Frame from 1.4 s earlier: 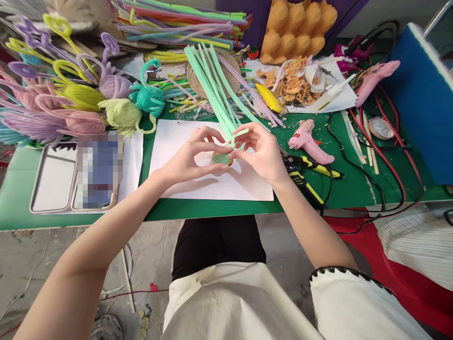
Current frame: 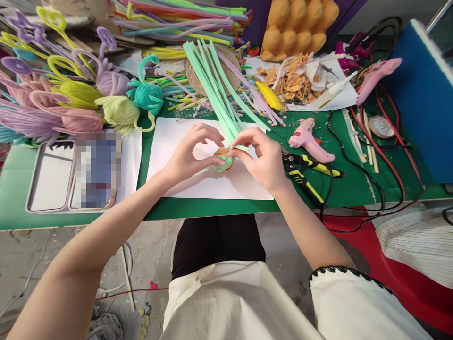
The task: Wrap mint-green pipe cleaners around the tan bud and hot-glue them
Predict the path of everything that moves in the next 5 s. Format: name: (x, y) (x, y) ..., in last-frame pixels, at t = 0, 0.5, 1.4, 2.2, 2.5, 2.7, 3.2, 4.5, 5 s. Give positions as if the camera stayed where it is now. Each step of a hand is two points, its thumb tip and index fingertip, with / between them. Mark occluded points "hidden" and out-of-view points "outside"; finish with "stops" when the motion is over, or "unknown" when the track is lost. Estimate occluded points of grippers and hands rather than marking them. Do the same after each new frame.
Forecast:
left hand: (229, 165)/(222, 149) (234, 180)/(225, 152) (224, 173)/(227, 134) (219, 170)/(228, 136) (223, 170)/(227, 135) (224, 169)/(228, 134) (227, 169)/(229, 138) (227, 171)/(227, 142) (222, 169)/(224, 134)
right hand: (228, 149)/(231, 148) (234, 168)/(233, 172) (237, 168)/(231, 173) (232, 168)/(229, 174) (231, 162)/(229, 169) (229, 162)/(227, 169) (228, 158)/(227, 165) (233, 153)/(233, 157) (235, 164)/(232, 170)

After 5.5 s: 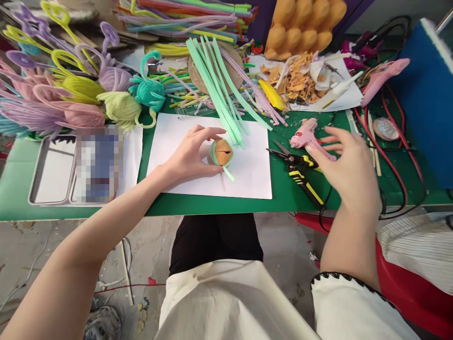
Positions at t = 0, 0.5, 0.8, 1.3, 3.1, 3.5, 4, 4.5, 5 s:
pink hot glue gun: (308, 138) (308, 137) (312, 137) (337, 126) (272, 166) (272, 166) (272, 166) (274, 164) (275, 162)
right hand: (301, 154)/(313, 130) (309, 154)/(315, 140) (311, 152)/(316, 143) (329, 143)/(333, 137) (261, 179)/(261, 182) stops

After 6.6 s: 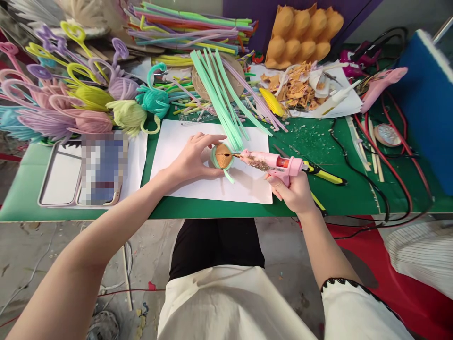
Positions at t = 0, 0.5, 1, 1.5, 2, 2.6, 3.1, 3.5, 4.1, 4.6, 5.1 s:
pink hot glue gun: (276, 165) (276, 164) (276, 164) (275, 162) (273, 160) (270, 158) (269, 156) (277, 161) (321, 141) (304, 149) (305, 150)
right hand: (263, 177)/(260, 175) (266, 176)/(260, 172) (265, 176)/(259, 173) (264, 174)/(257, 167) (263, 172)/(261, 174) (259, 170)/(263, 179) (257, 168)/(264, 178) (267, 172)/(265, 175) (310, 157)/(321, 145) (303, 156)/(306, 145) (235, 180)/(227, 179)

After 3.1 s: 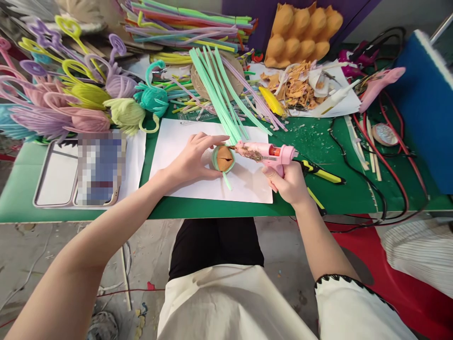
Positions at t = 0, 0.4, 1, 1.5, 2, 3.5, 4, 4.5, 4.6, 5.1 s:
pink hot glue gun: (269, 155) (278, 160) (321, 141) (304, 149) stops
left hand: (219, 172)/(229, 140) (219, 172)/(228, 140) (220, 171)/(226, 140) (223, 172)/(226, 140) (224, 172)/(227, 140) (227, 177)/(233, 146) stops
right hand: (257, 168)/(264, 177) (268, 172)/(265, 174) (310, 156)/(321, 144) (303, 155)/(306, 144) (235, 180)/(227, 178) (238, 154)/(238, 158) (236, 156)/(235, 159) (235, 157)/(237, 157) (235, 157)/(238, 159) (235, 162)/(232, 161)

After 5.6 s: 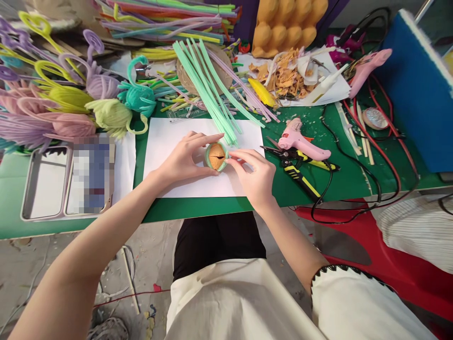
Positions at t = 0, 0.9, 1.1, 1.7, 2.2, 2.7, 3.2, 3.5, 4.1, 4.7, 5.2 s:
right hand: (229, 158)/(225, 156) (228, 158)/(222, 156) (228, 158)/(222, 157) (228, 159)/(221, 156) (227, 163)/(221, 156) (226, 164)/(221, 156) (226, 166)/(222, 156) (226, 167)/(221, 157) (226, 168)/(221, 155) (226, 165)/(221, 155) (227, 164)/(222, 157)

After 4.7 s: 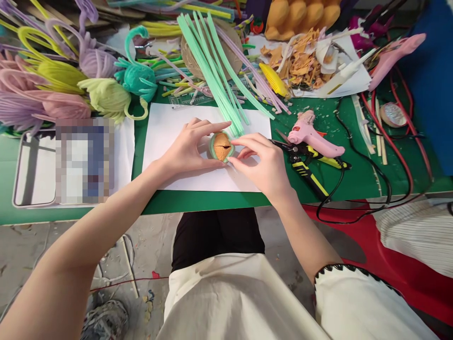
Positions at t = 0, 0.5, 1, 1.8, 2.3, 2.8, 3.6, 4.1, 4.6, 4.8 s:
right hand: (232, 158)/(227, 147) (232, 156)/(228, 148) (234, 153)/(229, 149) (236, 151)/(232, 151) (236, 151)/(231, 149) (237, 153)/(230, 151) (236, 151)/(231, 154) (237, 151)/(232, 155) (236, 152)/(231, 154) (237, 151)/(229, 150)

